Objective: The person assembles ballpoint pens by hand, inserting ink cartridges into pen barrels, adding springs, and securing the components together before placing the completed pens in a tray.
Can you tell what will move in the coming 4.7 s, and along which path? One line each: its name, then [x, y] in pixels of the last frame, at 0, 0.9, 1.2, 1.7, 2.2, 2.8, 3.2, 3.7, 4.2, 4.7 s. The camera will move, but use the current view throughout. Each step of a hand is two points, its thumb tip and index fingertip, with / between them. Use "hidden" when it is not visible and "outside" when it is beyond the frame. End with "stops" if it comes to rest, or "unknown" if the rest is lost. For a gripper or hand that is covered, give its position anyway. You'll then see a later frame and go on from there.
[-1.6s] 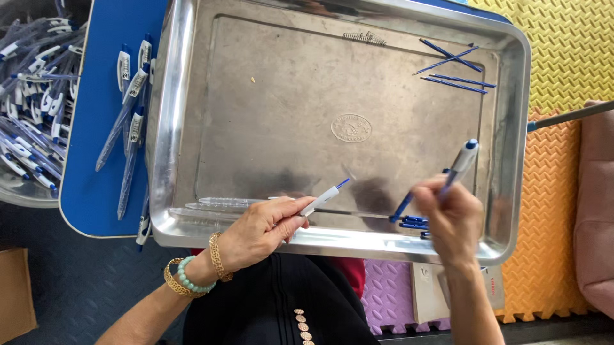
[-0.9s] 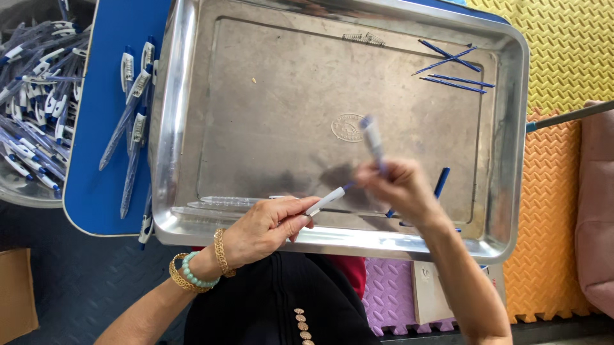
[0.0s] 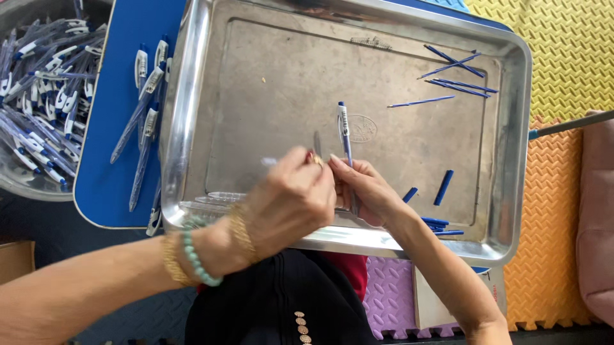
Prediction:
blue and white retractable pen: [346, 144] [351, 51] [378, 83] [376, 171] [364, 192] [357, 261] [372, 231] [360, 126] [440, 173] [393, 161]
clear pen barrel with white clip: [288, 163] [233, 182] stops
clear pen with white clip: [144, 158] [144, 146] [144, 143] [217, 197] [277, 203] [285, 204] [282, 201] [293, 216] [285, 222] [310, 199]
blue pen plunger: hidden hidden hidden hidden hidden hidden hidden [323, 171] [409, 204] [411, 214]
left hand: [318, 172]/[319, 185] [181, 137]/[194, 135] [151, 161]/[137, 154] [221, 202]/[238, 171] [278, 206]/[294, 178] [289, 205]/[297, 176] [284, 202]/[293, 175] [294, 217]/[313, 192] [290, 217]/[310, 199] [304, 199]/[319, 202]
right hand: [332, 160]/[327, 176] [350, 71]/[359, 51] [362, 96]/[349, 127] [310, 192]/[317, 181] [295, 196]/[311, 189] [294, 212]/[300, 216] [300, 203]/[308, 200] [331, 149]/[333, 164] [425, 197]/[429, 202] [358, 180]/[330, 179]

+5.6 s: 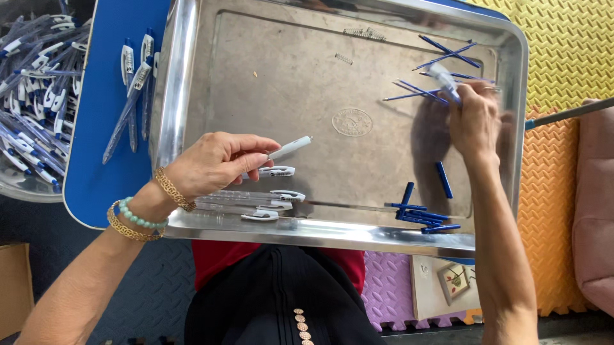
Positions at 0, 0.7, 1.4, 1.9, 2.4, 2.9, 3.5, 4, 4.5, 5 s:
blue and white retractable pen: [447, 84] [376, 109] [341, 65] [399, 196] [372, 204] [375, 208] [421, 175] [460, 97] [444, 162] [447, 125]
clear pen with white clip: [267, 158] [287, 147] [241, 162] stops
clear pen with white clip: [128, 111] [128, 111] [132, 100] [192, 164] [276, 204] [285, 202] [292, 208] [294, 222] [296, 229] [304, 225]
blue pen plunger: hidden hidden hidden hidden hidden hidden [324, 159] [371, 151] [426, 199] [426, 199]
thin blue ink refill: [422, 92] [430, 80] stops
thin blue ink refill: hidden hidden hidden hidden hidden hidden hidden [343, 176] [357, 180] [365, 179]
left hand: [259, 159]/[277, 148] [279, 152]/[286, 142] [134, 105]/[118, 78] [195, 172]/[207, 143] [275, 193]/[294, 176] [283, 200]/[293, 173] [289, 203]/[308, 188] [297, 217]/[315, 199] [297, 226]/[316, 208] [302, 223]/[321, 205]
right hand: [445, 92]/[453, 95] [342, 147]/[327, 145] [348, 69]/[339, 51] [337, 195]/[335, 195] [303, 193]/[315, 189] [302, 193]/[314, 191] [354, 159]/[336, 162] [409, 112]/[388, 137] [429, 183]/[428, 184] [394, 149]/[392, 166]

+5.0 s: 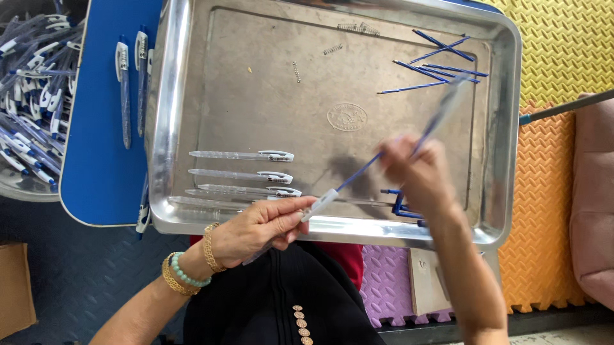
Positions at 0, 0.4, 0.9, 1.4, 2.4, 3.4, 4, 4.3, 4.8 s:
blue and white retractable pen: [439, 117] [506, 49] [364, 69] [375, 35] [417, 133] [370, 170] [372, 162] [329, 244] [384, 120]
clear pen with white clip: [299, 218] [281, 202] [294, 101] [263, 121] [239, 184] stops
clear pen with white clip: [125, 92] [125, 92] [125, 92] [125, 92] [106, 79] [274, 171] [277, 174] [282, 171] [296, 190]
thin blue ink refill: [360, 172] [422, 78] stops
left hand: [298, 217]/[316, 200] [284, 201]/[301, 179] [326, 106]/[319, 123] [274, 112]/[265, 125] [119, 84]/[110, 66] [276, 174]/[293, 153] [282, 177]/[291, 151] [287, 177]/[291, 154] [302, 189]/[317, 167]
right hand: [387, 142]/[386, 159] [476, 64]/[461, 84] [335, 89]/[321, 106] [339, 67]/[330, 67] [350, 123]/[347, 142] [285, 164]/[299, 160] [299, 156]/[310, 155] [285, 172]/[288, 173] [331, 139]/[323, 137]

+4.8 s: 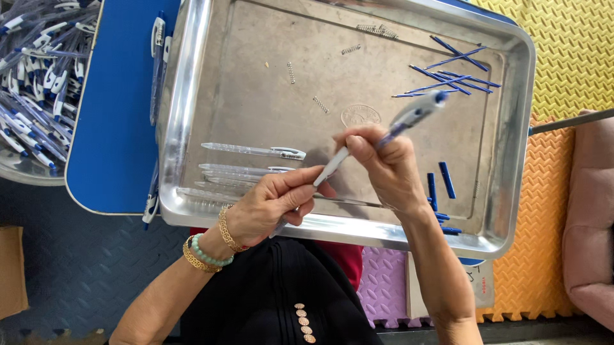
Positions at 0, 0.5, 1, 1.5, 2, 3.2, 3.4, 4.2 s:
blue and white retractable pen: [403, 123] [528, 82] [441, 178] [478, 48] [470, 54] [423, 67] [420, 69] [398, 95]
clear pen with white clip: [312, 188] [311, 202] [310, 203] [309, 202] [306, 199] [357, 75] [330, 85] [252, 165]
blue pen plunger: hidden [432, 128] [357, 200] stops
thin blue ink refill: hidden [351, 165] [353, 165] [402, 100] [429, 92] [424, 109] stops
left hand: [314, 187]/[330, 165] [312, 201]/[328, 182] [312, 200]/[327, 182] [310, 201]/[325, 182] [308, 201]/[327, 185] [364, 70]/[352, 81] [342, 81]/[323, 92] [257, 164]/[263, 147]
right hand: [348, 138]/[339, 136] [474, 97]/[451, 107] [395, 172]/[387, 171] [450, 72]/[442, 88] [455, 80]/[457, 74] [428, 82]/[429, 74] [428, 90]/[432, 95] [400, 125]/[384, 150]

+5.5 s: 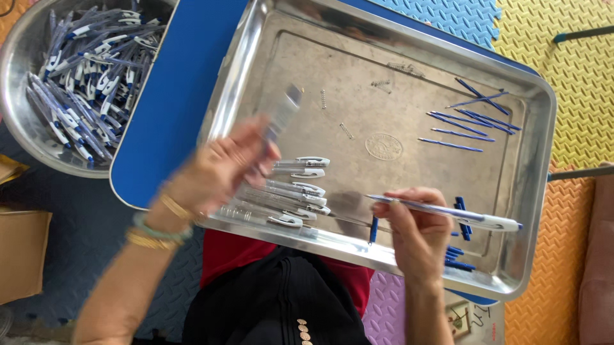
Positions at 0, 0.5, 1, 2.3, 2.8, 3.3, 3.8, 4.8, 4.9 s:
blue and white retractable pen: [446, 212] [414, 223] [410, 227] [390, 271] [443, 167] [447, 199] [429, 167] [424, 138] [406, 143]
clear pen with white clip: [269, 139] [324, 199] [324, 203] [335, 203] [341, 221] [330, 218] [358, 155] [339, 150] [348, 144]
blue pen plunger: hidden hidden hidden hidden [390, 191] [429, 228] hidden hidden hidden
left hand: [261, 145]/[279, 118] [323, 198]/[339, 181] [327, 204]/[342, 186] [336, 205]/[342, 184] [345, 223]/[362, 200] [336, 217]/[351, 197] [372, 175]/[371, 178] [345, 160]/[356, 161] [359, 162]/[366, 168]
right hand: [394, 207]/[400, 198] [355, 201]/[369, 200] [349, 202]/[363, 201] [343, 208]/[341, 216] [402, 173]/[393, 193] [440, 212]/[445, 219] [397, 171]/[372, 168] [402, 155]/[372, 157] [386, 151]/[369, 156]

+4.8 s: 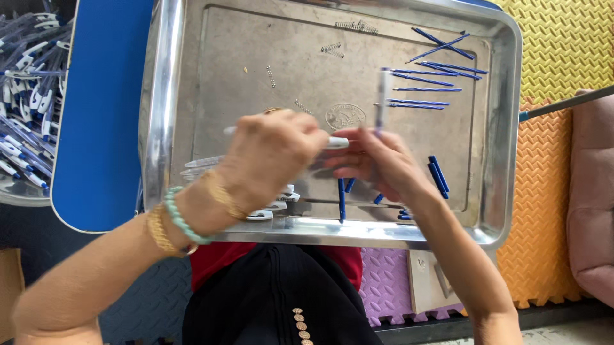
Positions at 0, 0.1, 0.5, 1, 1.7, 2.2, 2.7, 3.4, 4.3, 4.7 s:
blue and white retractable pen: [382, 105] [366, 114] [361, 108] [399, 94] [424, 94] [436, 75] [392, 141] [407, 218] [427, 207] [455, 189]
clear pen with white clip: [288, 137] [296, 128] [290, 124] [252, 126] [225, 142] stops
clear pen with white clip: hidden hidden hidden hidden hidden hidden hidden hidden [136, 101] [89, 100]
thin blue ink refill: [418, 103] [418, 103] [418, 103] [418, 103] [410, 104] [417, 83] hidden hidden hidden hidden
left hand: [301, 145]/[312, 144] [316, 144]/[324, 149] [318, 130]/[309, 148] [281, 135]/[286, 121] [379, 105]/[378, 106] [357, 71]/[357, 76] [287, 122]/[277, 75] unknown
right hand: [362, 128]/[333, 135] [346, 126]/[329, 134] [342, 116]/[321, 127] [376, 125]/[372, 116] [408, 108]/[412, 101] [428, 86]/[437, 92] [420, 139]/[399, 132] [430, 214]/[412, 208] [416, 196]/[408, 192] [406, 186]/[382, 187]

